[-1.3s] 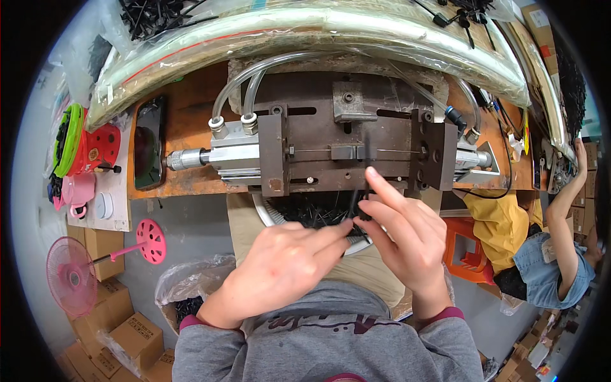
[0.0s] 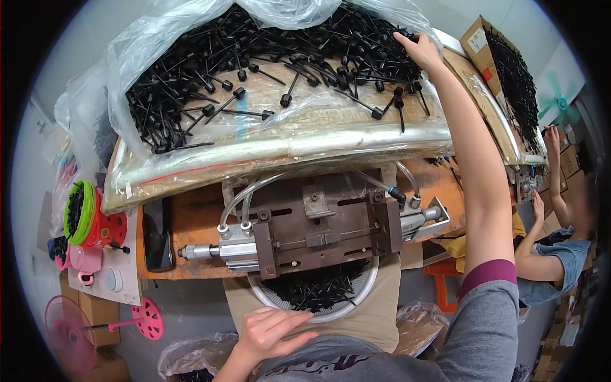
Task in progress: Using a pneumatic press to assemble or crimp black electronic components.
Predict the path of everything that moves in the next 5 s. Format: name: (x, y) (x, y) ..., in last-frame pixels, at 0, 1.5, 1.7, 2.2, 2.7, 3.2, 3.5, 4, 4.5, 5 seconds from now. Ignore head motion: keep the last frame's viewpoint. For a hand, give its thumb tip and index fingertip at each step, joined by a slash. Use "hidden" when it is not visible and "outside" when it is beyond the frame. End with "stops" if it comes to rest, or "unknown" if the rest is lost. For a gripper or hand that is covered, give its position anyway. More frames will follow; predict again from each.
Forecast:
handful of black plastic stems: (399, 53) (303, 81) (318, 80) (319, 92) hidden hidden hidden hidden hidden hidden
black plastic stem with cylindrical head: hidden hidden hidden hidden hidden hidden (351, 275) (340, 308) (298, 290) (286, 314)
left hand: (313, 331)/(308, 316) (299, 353)/(308, 306) (297, 354)/(306, 308) (300, 352)/(298, 318) (288, 325)/(294, 317) (304, 323)/(310, 315) (309, 324)/(316, 316) (340, 328)/(339, 307) (301, 304)/(299, 290) (313, 319)/(307, 307)
right hand: (392, 35)/(420, 33) (280, 71)/(303, 46) (310, 61)/(318, 31) (394, 127)/(390, 114) (369, 279)/(366, 276) (354, 269)/(357, 264) (348, 268)/(352, 266) (356, 285)/(344, 286) (347, 296)/(343, 293) (334, 305)/(335, 303)

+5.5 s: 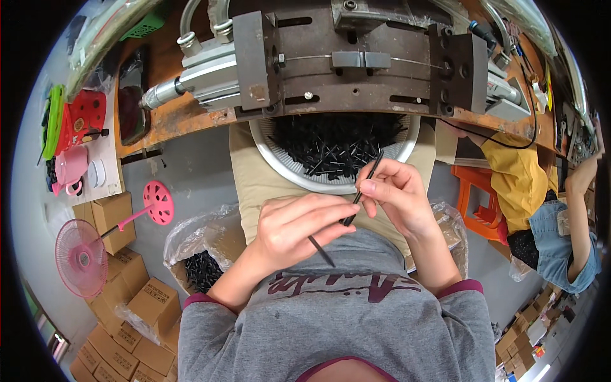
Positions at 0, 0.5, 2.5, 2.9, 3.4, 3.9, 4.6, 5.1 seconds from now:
black plastic stem with cylindrical head: (318, 248) (314, 262) (312, 266) (315, 262) (382, 170) (387, 160) (352, 213) hidden
black plastic stem with cylindrical head: (363, 189) (362, 198) (360, 194) (364, 179) (363, 65) (361, 58) (360, 188) hidden
left hand: (350, 233)/(353, 208) (350, 244)/(356, 225) (343, 237)/(342, 216) (345, 228)/(346, 209) (367, 134)/(363, 112) (370, 129)/(365, 109) (364, 210)/(359, 191) (336, 178)/(329, 149)
right hand: (369, 182)/(363, 183) (386, 147)/(372, 153) (378, 145)/(366, 156) (363, 163)/(357, 154) (408, 169)/(408, 167) (473, 279)/(463, 246) unknown

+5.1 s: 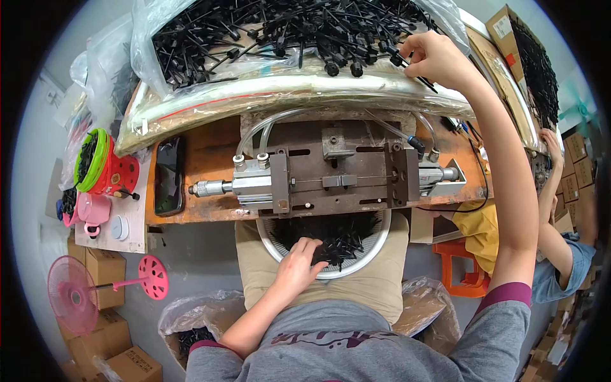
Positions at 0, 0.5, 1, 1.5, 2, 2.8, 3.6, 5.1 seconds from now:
black plastic stem with cylindrical head: (412, 71) (355, 218) (339, 206) (341, 179) (341, 178) (332, 269) hidden hidden
black plastic stem with cylindrical head: (424, 76) (367, 223) (394, 231) (409, 237) (372, 212) (347, 183) (343, 204) hidden
left hand: (326, 265)/(320, 242) (323, 259)/(322, 232) (344, 250)/(345, 229) (341, 226)/(343, 209) (340, 227)/(342, 212) (331, 280)/(333, 266) (328, 280)/(333, 255) (334, 286)/(337, 266)
right hand: (410, 71)/(406, 55) (378, 224)/(366, 203) (383, 227)/(379, 206) (379, 268)/(399, 211) (359, 244)/(363, 228) (347, 227)/(348, 216) (348, 81)/(367, 66) (398, 64)/(391, 39)

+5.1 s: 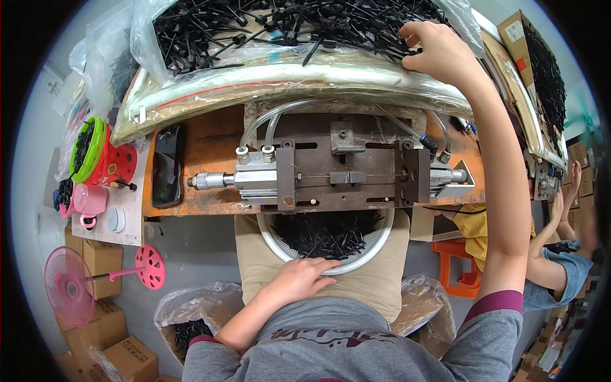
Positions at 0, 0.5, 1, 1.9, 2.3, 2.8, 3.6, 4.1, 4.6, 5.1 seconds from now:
black plastic stem with cylindrical head: hidden hidden (410, 39) (429, 37) (427, 32) (465, 16) (356, 211) (358, 202) (349, 181) (348, 177)
black plastic stem with cylindrical head: hidden hidden hidden (429, 37) (427, 32) (465, 16) (349, 219) (336, 212) (304, 223) (303, 222)
black plastic stem with cylindrical head: hidden hidden hidden (429, 37) (427, 32) (465, 16) (348, 222) (334, 227) (300, 215) (289, 216)
left hand: (334, 283)/(338, 263) (336, 284)/(340, 264) (334, 285)/(338, 265) (334, 284)/(338, 264) (337, 286)/(343, 263) (346, 282)/(356, 258) (346, 239)/(350, 214) (340, 234)/(351, 214) (316, 234)/(327, 214) (302, 225)/(320, 223)
right hand: (410, 59)/(404, 33) (423, 59)/(417, 36) (398, 48)/(407, 40) (432, 25)/(425, 22) (434, 29)/(427, 27) (450, 7)/(446, 2) (359, 236)/(367, 190) (350, 247)/(353, 222) (354, 229)/(349, 210) (359, 226)/(351, 206)

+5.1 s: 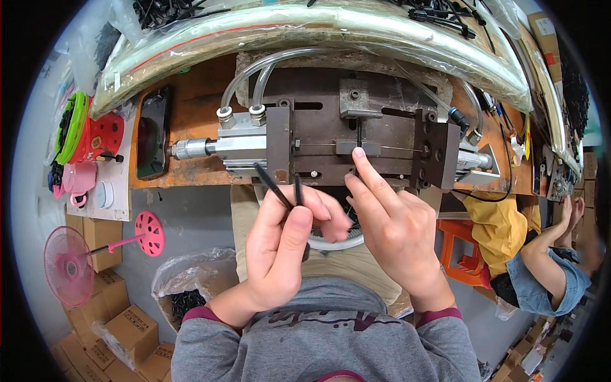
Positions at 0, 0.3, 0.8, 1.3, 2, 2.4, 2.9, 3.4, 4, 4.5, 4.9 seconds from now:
black plastic stem with cylindrical head: (299, 205) (273, 198) (327, 195) (359, 153) (360, 149) (359, 150) (359, 147) (359, 167) hidden hidden hidden
black plastic stem with cylindrical head: (281, 195) (252, 202) (304, 192) (281, 194) (316, 173) (408, 174) (423, 180) (375, 205) (354, 276) (210, 261) (131, 240)
left hand: (297, 209)/(322, 205) (277, 204)/(303, 201) (319, 203)/(345, 210) (314, 216)/(317, 172) (326, 231)/(326, 193) (354, 205)/(360, 184) (357, 201)/(360, 184) (370, 224)/(378, 210) (352, 275)/(368, 272) (224, 268)/(211, 258) (128, 244)/(117, 245)
right hand: (368, 206)/(360, 181) (360, 213)/(355, 185) (348, 261)/(338, 237) (360, 210)/(361, 189) (363, 208)/(364, 187) (393, 219)/(409, 201) (396, 225)/(419, 209) (363, 256)/(384, 233) (399, 195)/(383, 194) unknown

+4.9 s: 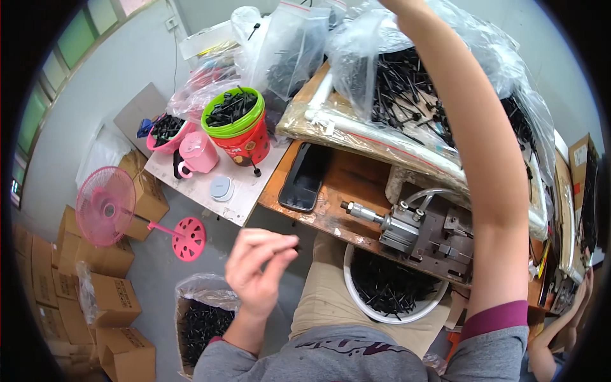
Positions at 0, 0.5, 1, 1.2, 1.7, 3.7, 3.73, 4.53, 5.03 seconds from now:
black plastic stem with cylindrical head: (296, 248) (214, 96) hidden hidden hidden hidden hidden hidden hidden
bunch of black plastic stems: hidden hidden hidden hidden (503, 170) (484, 272) (484, 273) (453, 302) (440, 306)
black plastic stem with cylindrical head: hidden hidden hidden hidden hidden (451, 270) (447, 269) (434, 276) (423, 285)
left hand: (286, 250)/(279, 245) (213, 97)/(207, 89) (308, 216)/(313, 196) (338, 263)/(346, 244) (365, 319)/(367, 313) (429, 295)/(443, 284) (428, 294)/(442, 283) (423, 300)/(431, 284) (431, 314)/(434, 286)
right hand: outside (448, 206)/(442, 200) (416, 306)/(418, 303) (444, 287)/(446, 286) (511, 177)/(517, 162) (471, 266)/(467, 258) (475, 266)/(471, 257) (446, 287)/(453, 277) (434, 295)/(440, 282)

